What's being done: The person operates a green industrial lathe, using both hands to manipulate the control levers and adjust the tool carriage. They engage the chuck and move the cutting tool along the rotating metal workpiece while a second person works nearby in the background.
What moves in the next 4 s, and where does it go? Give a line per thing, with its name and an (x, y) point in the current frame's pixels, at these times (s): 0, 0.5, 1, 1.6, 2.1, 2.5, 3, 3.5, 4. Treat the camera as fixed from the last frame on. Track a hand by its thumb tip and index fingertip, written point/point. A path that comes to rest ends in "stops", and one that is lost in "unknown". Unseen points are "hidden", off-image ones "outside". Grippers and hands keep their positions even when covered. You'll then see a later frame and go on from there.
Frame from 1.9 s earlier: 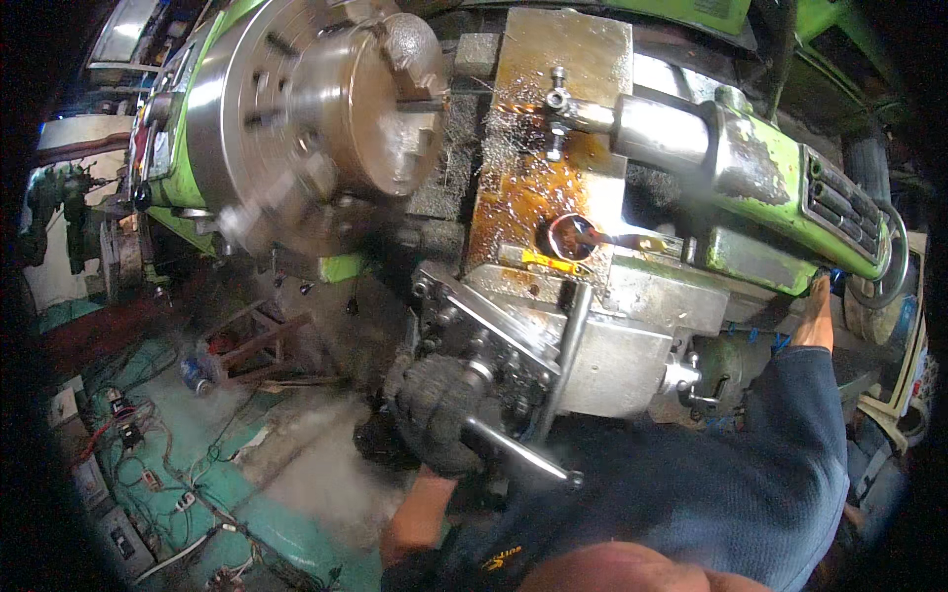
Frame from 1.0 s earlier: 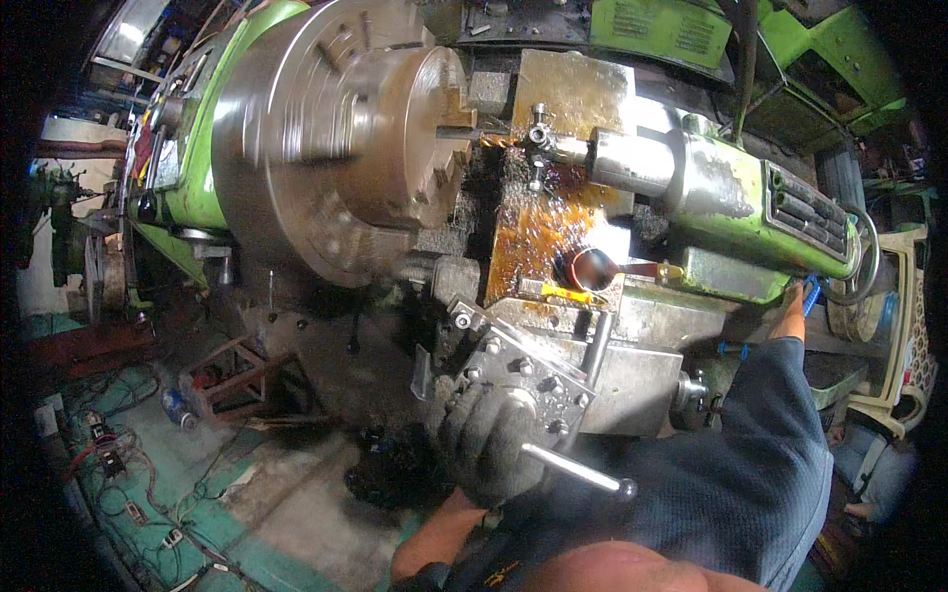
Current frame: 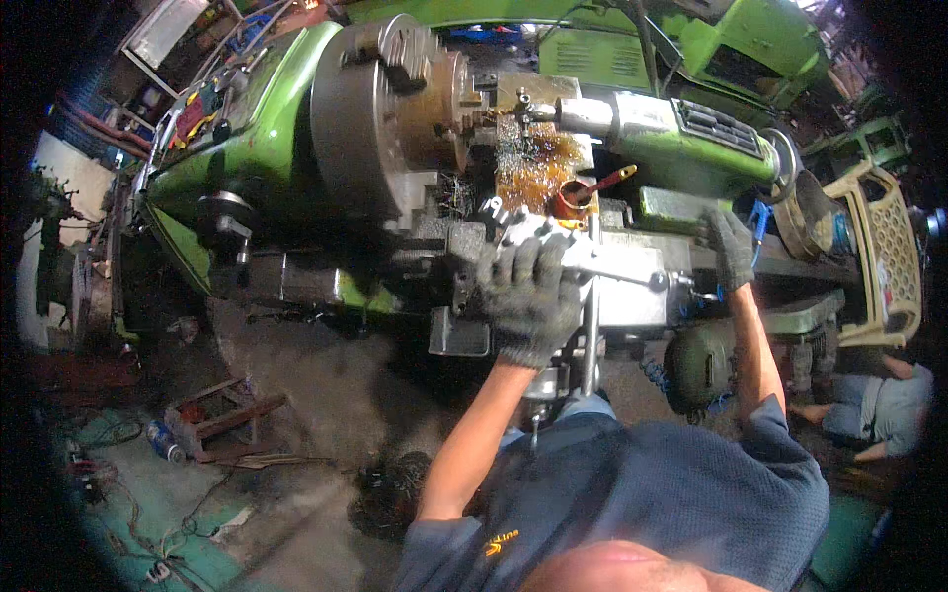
left hand: (564, 277)/(561, 240) (567, 280)/(564, 237) (572, 280)/(563, 235) (568, 277)/(565, 240) (571, 279)/(564, 240) (574, 280)/(561, 233) (568, 279)/(556, 237) (558, 288)/(552, 243) (560, 308)/(558, 247)
right hand: (716, 212)/(706, 209) (614, 240)/(624, 243) (618, 228)/(631, 243) (619, 227)/(632, 239) (618, 226)/(636, 225) (614, 225)/(628, 237) (604, 228)/(617, 238) (606, 234)/(621, 250) (622, 236)/(626, 240)

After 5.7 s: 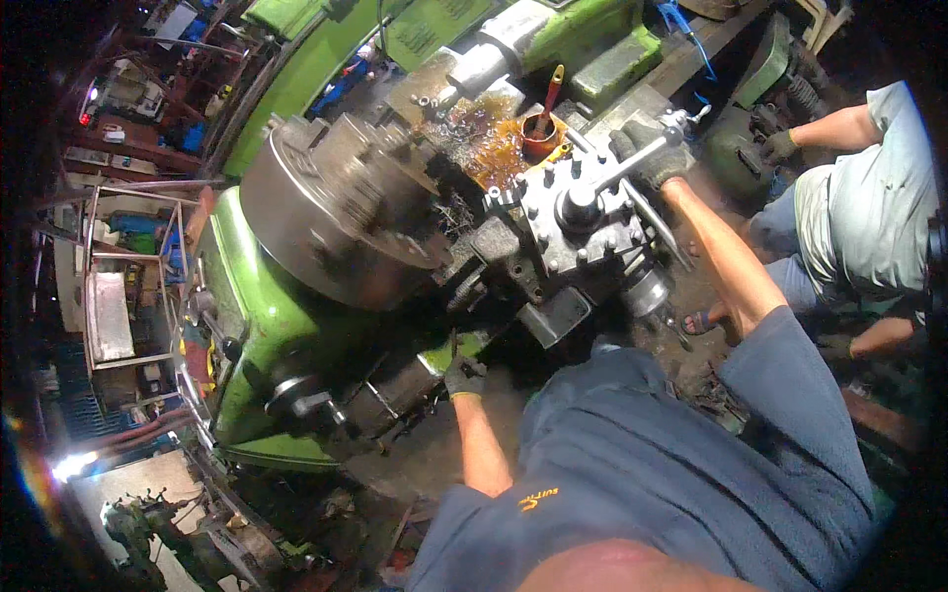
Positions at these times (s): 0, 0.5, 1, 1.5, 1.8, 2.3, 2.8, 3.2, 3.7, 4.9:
left hand: (458, 352)/(459, 358) (458, 353)/(460, 359) (460, 355)/(462, 360) (459, 353)/(461, 361) (458, 352)/(461, 361) (458, 353)/(460, 361) (461, 354)/(461, 357) (459, 355)/(461, 358) (461, 354)/(462, 359) (492, 368)/(495, 374)

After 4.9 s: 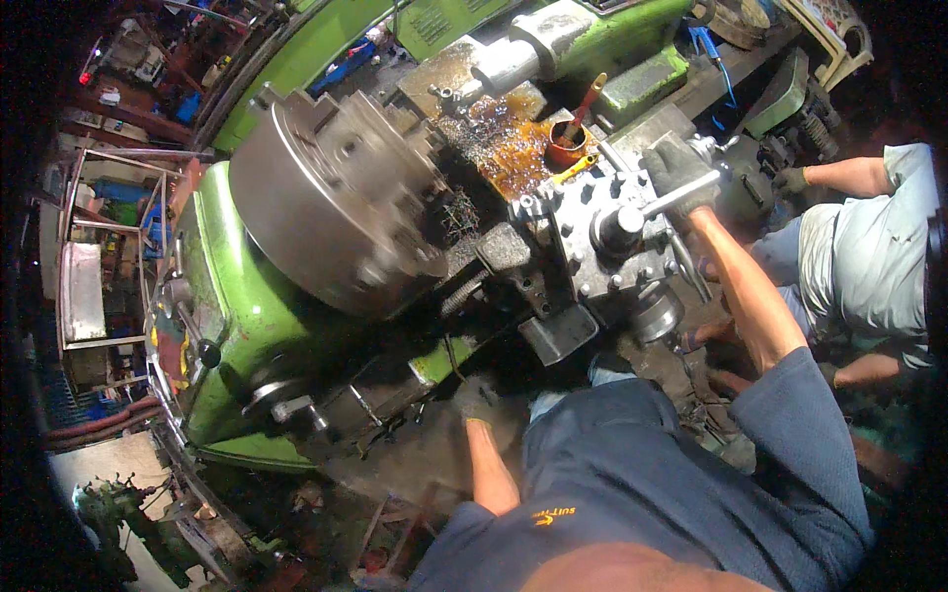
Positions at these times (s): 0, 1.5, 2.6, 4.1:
bent metal control lever with black knob: (453, 364) (481, 380) stops
left hand: (480, 380)/(482, 386) (256, 325)/(247, 306) (224, 273)/(223, 264) (225, 274)/(224, 266)

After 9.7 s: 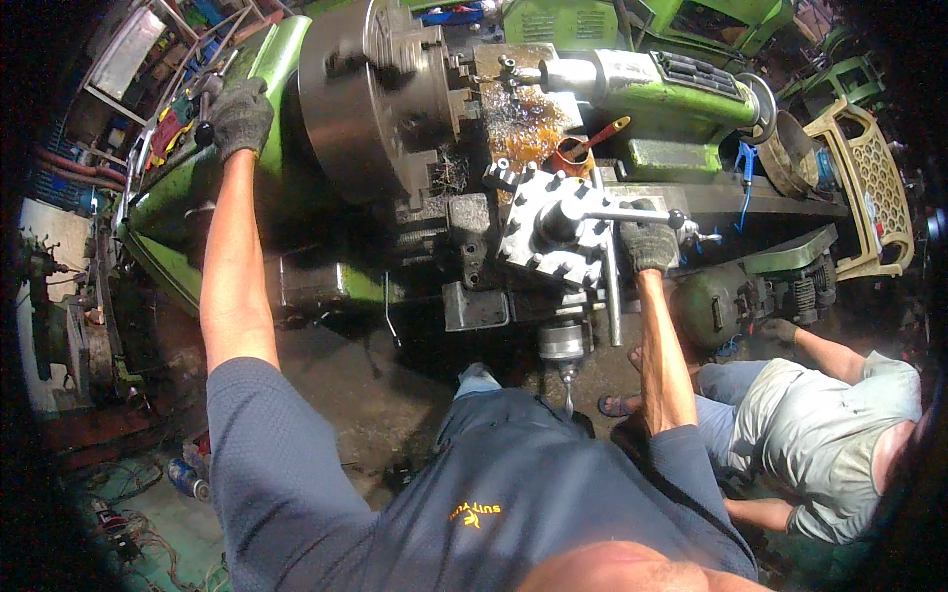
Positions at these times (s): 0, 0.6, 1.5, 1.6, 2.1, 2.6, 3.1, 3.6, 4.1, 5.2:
green lathe tailstock with handwheel: (674, 95) (674, 95) (674, 95) (674, 95) (674, 95) (674, 95) (674, 95) (674, 95) (655, 115) (655, 110)
left hand: (256, 95)/(259, 87) (256, 95)/(258, 89) (255, 97)/(257, 91) (257, 95)/(259, 88) (260, 91)/(263, 84) (260, 110)/(266, 91) (528, 236)/(542, 220) (674, 238)/(670, 232) (651, 259)/(646, 254) (650, 253)/(642, 250)
right hand: (624, 209)/(634, 208) (623, 209)/(633, 208) (623, 208)/(633, 210) (624, 210)/(634, 209) (626, 213)/(636, 208) (633, 209)/(644, 208) (622, 211)/(631, 206) (749, 149)/(752, 151) (776, 111)/(777, 123) (724, 172)/(728, 171)

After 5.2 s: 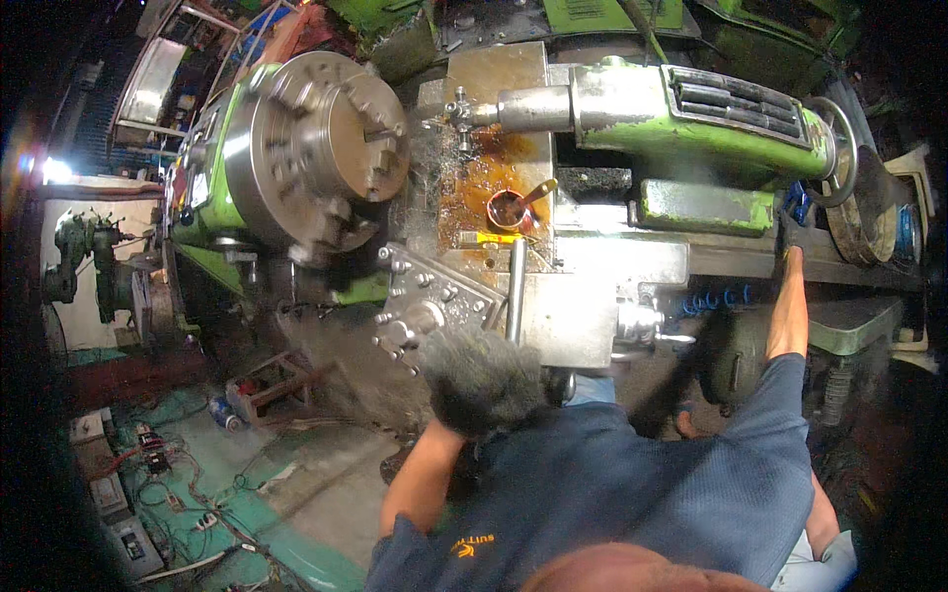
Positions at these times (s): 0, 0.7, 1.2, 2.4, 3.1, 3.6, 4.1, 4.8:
blue air blow gun: (798, 200) (800, 237) (585, 131) (535, 131) (481, 124) (481, 128) (485, 127) (630, 171)
green lathe tailstock with handwheel: (696, 124) (686, 171) stops
left hand: (528, 370)/(520, 363) (549, 331)/(534, 334) (553, 317)/(538, 317) (554, 317)/(542, 317) (552, 320)/(540, 317) (552, 319)/(540, 313) (549, 317)/(535, 318) (548, 321)/(534, 324)
right hand: (783, 214)/(791, 212) (755, 254)/(764, 224) (586, 193)/(595, 163) (538, 184)/(548, 156) (479, 181)/(516, 171) (483, 189)/(517, 185) (484, 187)/(514, 174) (614, 230)/(634, 207)

